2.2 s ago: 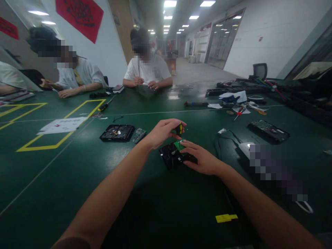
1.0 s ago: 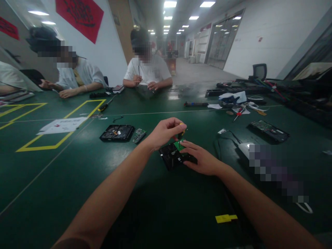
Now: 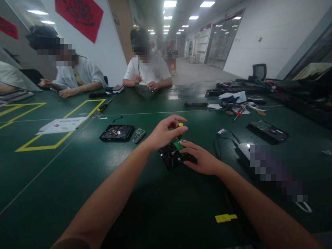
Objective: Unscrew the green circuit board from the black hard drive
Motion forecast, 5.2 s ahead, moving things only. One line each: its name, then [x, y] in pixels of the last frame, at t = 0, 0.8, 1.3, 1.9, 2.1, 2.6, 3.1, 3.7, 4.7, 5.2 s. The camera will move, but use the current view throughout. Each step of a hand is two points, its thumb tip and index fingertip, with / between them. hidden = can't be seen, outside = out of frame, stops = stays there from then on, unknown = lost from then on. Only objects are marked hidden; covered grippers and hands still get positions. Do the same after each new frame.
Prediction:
left hand: [188, 128]/[186, 125] [186, 124]/[181, 127] [186, 126]/[186, 126] [183, 122]/[187, 125] [186, 125]/[185, 126] [181, 121]/[185, 123] [181, 124]/[186, 126] [186, 124]/[183, 125] [183, 122]/[187, 124] [186, 125]/[182, 127]

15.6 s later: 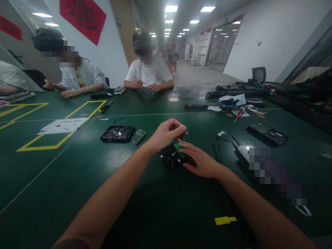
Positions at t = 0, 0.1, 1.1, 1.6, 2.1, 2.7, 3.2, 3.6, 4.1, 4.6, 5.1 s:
right hand: [185, 164]/[179, 151] [185, 164]/[179, 151] [185, 164]/[179, 151] [185, 164]/[180, 149] [185, 165]/[181, 149] [188, 151]/[187, 145] [192, 144]/[194, 144] [195, 141]/[195, 143] [200, 140]/[198, 138] [184, 156]/[180, 151] [182, 158]/[179, 154]

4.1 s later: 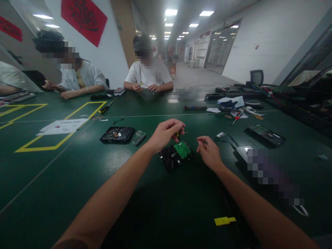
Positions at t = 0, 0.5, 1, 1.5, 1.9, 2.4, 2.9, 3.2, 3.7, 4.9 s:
left hand: [183, 124]/[184, 127] [184, 125]/[183, 128] [186, 129]/[188, 130] [185, 129]/[186, 129] [186, 130]/[183, 130] [182, 125]/[187, 128] [184, 126]/[184, 128] stops
right hand: [199, 141]/[197, 139] [184, 157]/[179, 153] [182, 159]/[179, 155] [181, 161]/[178, 155] [184, 157]/[180, 152] [186, 153]/[183, 151] [183, 157]/[180, 152] [184, 158]/[181, 154] [183, 162]/[180, 155] [183, 167]/[180, 155]

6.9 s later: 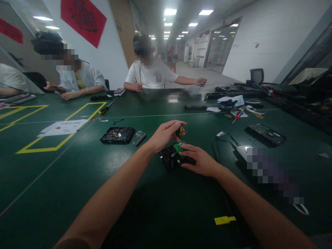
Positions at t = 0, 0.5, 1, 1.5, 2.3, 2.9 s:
left hand: [181, 124]/[186, 125] [185, 128]/[180, 130] [181, 124]/[183, 128] stops

